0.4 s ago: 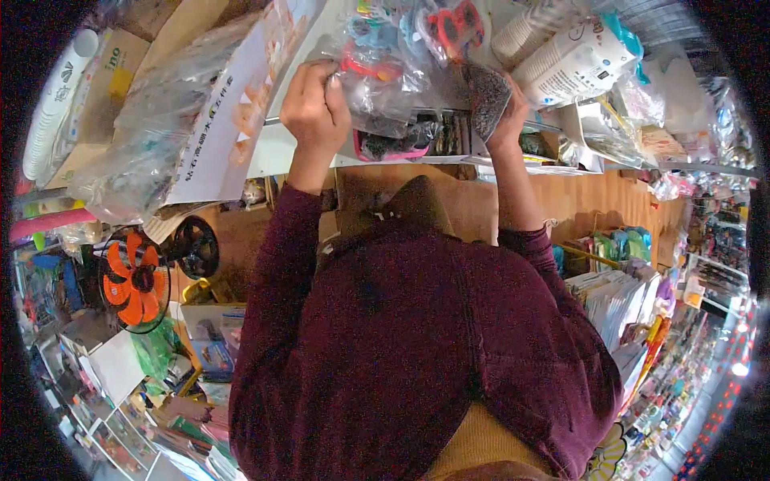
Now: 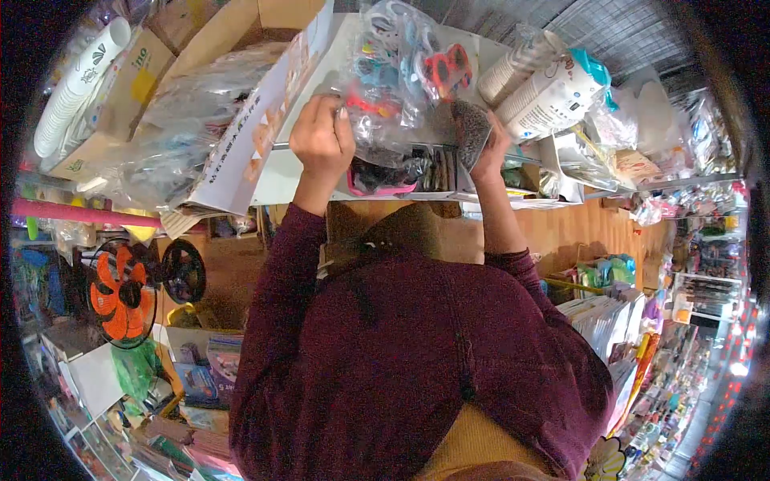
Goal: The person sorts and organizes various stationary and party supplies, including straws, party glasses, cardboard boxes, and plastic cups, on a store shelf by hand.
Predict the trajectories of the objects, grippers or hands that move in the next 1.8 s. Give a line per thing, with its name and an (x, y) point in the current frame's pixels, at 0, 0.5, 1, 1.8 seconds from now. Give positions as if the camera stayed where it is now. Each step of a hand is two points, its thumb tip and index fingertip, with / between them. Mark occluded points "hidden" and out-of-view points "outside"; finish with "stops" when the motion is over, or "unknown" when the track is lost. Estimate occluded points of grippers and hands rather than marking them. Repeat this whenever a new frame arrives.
gray speckled cloth: (470, 130) (466, 129) (434, 63) (438, 90)
right hand: (463, 123)/(467, 110) (460, 126)/(466, 111) (417, 88)/(440, 54) (418, 110)/(435, 66)

